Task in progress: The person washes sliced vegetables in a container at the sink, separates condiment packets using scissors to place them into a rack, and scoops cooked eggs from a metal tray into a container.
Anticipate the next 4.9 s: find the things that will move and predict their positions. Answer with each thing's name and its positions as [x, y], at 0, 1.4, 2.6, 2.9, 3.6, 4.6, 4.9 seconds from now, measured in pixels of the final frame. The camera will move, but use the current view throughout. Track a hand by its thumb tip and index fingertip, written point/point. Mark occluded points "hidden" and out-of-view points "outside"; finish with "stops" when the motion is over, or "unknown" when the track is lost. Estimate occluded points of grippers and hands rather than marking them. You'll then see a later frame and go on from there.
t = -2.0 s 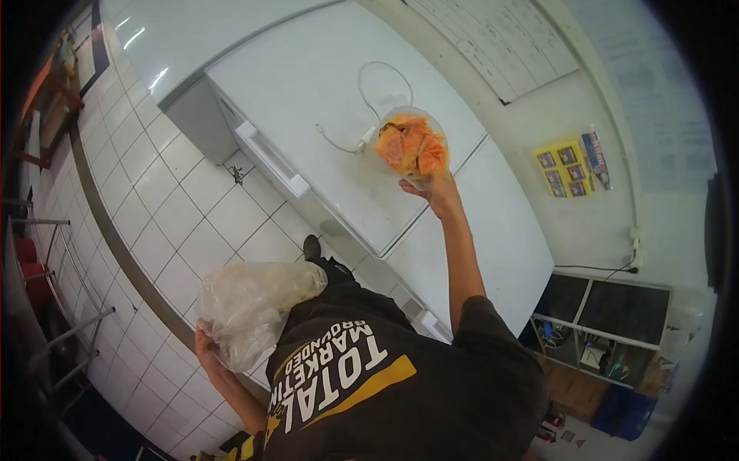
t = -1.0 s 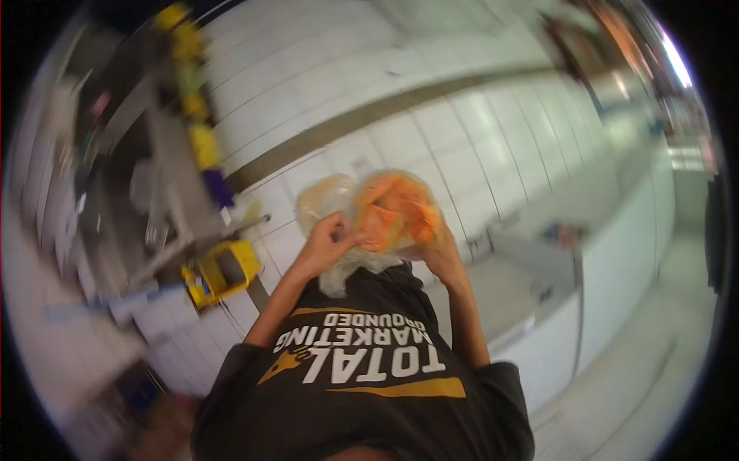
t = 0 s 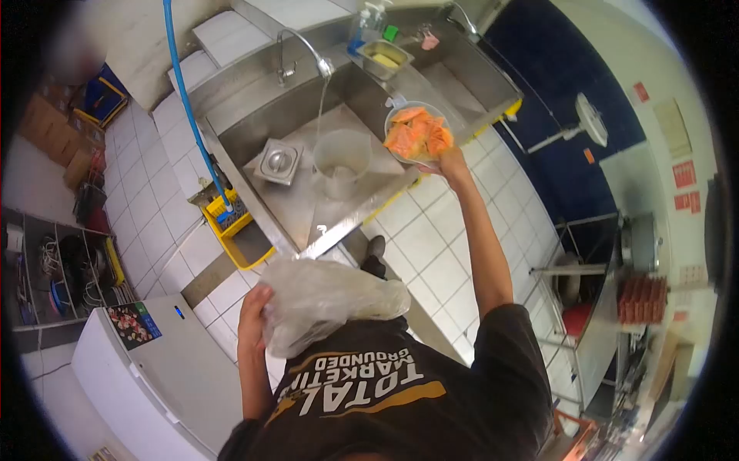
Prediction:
small clear jug of orange slices: [418, 135] [318, 134] stops
translucent plastic bag: [323, 300] [400, 213] [556, 153] [565, 140] [554, 136] hidden hidden
left hand: [266, 289]/[274, 284] [346, 228]/[347, 226] [557, 151]/[553, 154] [569, 129]/[566, 128] [518, 110]/[516, 109] [526, 92]/[526, 91] [544, 103]/[543, 102]
right hand: [435, 136]/[429, 135] [424, 158]/[408, 139] [557, 157]/[559, 143] [564, 149]/[564, 147] [558, 136]/[558, 140] [509, 96]/[506, 95] [545, 132]/[543, 135]

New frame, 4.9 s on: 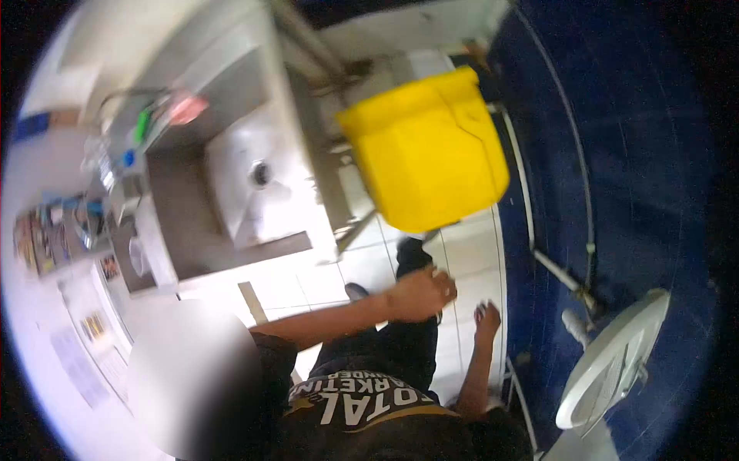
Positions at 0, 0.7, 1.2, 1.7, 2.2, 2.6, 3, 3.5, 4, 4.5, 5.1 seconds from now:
left hand: [439, 303]/[447, 292] [230, 391]/[228, 386] [172, 358]/[174, 355] [132, 316]/[132, 313] [126, 293]/[125, 288] [121, 255]/[121, 249] [131, 226]/[134, 223] [134, 226]/[136, 224] [123, 220]/[125, 219] [126, 216]/[125, 217] [145, 287]/[147, 287]
right hand: [488, 303]/[489, 300] [229, 347]/[222, 336] [139, 288]/[141, 281] [136, 266]/[142, 256] [128, 235]/[125, 225] [135, 232]/[130, 218] [143, 221]/[142, 212] [144, 221]/[142, 212] [123, 215]/[125, 218] [113, 227]/[121, 223] [130, 237]/[135, 233]

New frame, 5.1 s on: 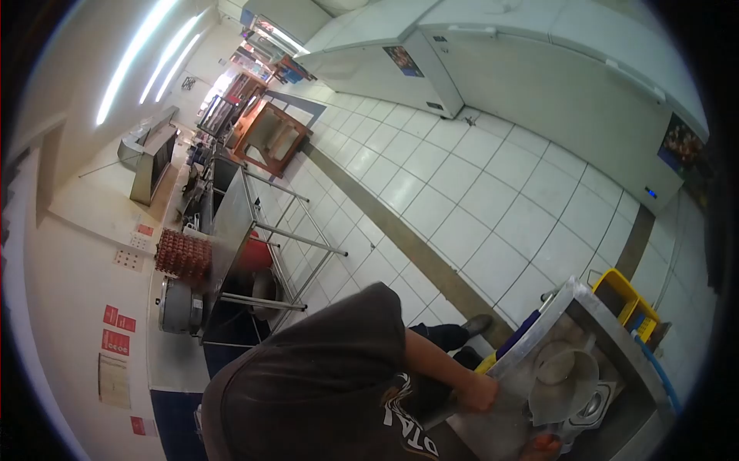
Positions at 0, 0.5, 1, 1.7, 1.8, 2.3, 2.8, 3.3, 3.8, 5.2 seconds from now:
left hand: [475, 408]/[478, 402] [476, 408]/[480, 400] [476, 409]/[483, 401] [477, 408]/[484, 401] [477, 408]/[483, 401] [478, 408]/[484, 401] [477, 408]/[484, 403] [485, 407]/[495, 403] stops
right hand: [557, 437]/[548, 441] [558, 438]/[552, 441] [549, 437]/[545, 441] [551, 432]/[553, 435] [550, 433]/[554, 435] [550, 431]/[563, 436] [546, 435]/[555, 439] [548, 434]/[563, 445] [546, 440]/[559, 452] [548, 433]/[556, 444]

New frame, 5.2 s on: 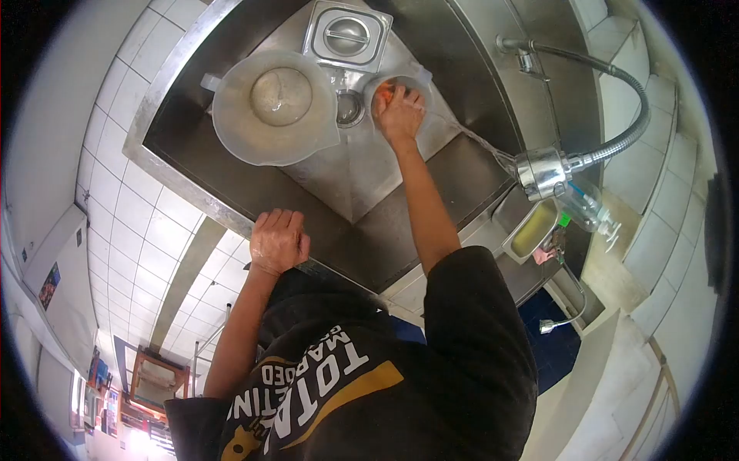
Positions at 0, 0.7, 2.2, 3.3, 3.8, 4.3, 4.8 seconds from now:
right hand: [378, 99]/[400, 83] [385, 109]/[408, 81] [387, 95]/[407, 85] [389, 116]/[402, 91] [378, 112]/[401, 87] [375, 104]/[396, 86] [423, 88]/[417, 86]

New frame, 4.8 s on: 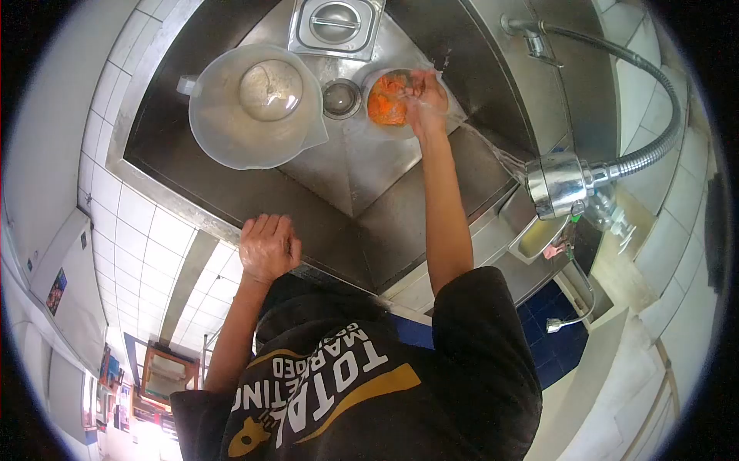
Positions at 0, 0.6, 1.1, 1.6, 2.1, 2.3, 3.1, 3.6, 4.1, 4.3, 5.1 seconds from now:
left hand: [290, 232]/[286, 230] [290, 232]/[286, 230] [291, 232]/[286, 229] [290, 234]/[286, 230] [292, 233]/[288, 227] [294, 234]/[289, 227] [293, 232]/[289, 230] [293, 236]/[290, 234] [294, 240]/[292, 234] [331, 213]/[337, 207] [426, 89]/[432, 83]
right hand: [421, 75]/[414, 73] [382, 105]/[393, 76] [368, 94]/[386, 74] [373, 92]/[404, 72] [378, 77]/[396, 75] [376, 74]/[395, 71] [377, 83]/[389, 74] [548, 68]/[546, 67] [559, 52]/[546, 54] [539, 69]/[533, 71] [383, 80]/[404, 81]

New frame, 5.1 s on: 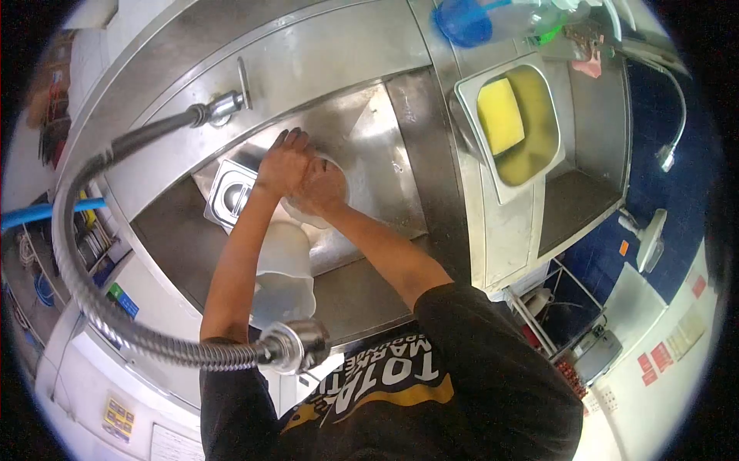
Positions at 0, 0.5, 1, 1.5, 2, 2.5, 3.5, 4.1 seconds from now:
small clear jug of orange slices: [315, 187] [327, 191] [371, 231] [401, 263] [335, 308] [337, 348] [377, 452] [365, 458]
left hand: [309, 164]/[306, 149] [305, 173]/[307, 164] [340, 224]/[325, 232] [381, 281]/[367, 284] [425, 304]/[413, 305] [439, 324]/[433, 323] [363, 449]/[360, 453] [377, 458]/[382, 459]
right hand: [293, 190]/[304, 160] [301, 199]/[302, 180] [342, 245]/[357, 202] [364, 274]/[386, 225] [320, 279]/[310, 241] [334, 311]/[323, 274] [400, 452]/[394, 442] [305, 414]/[288, 412]

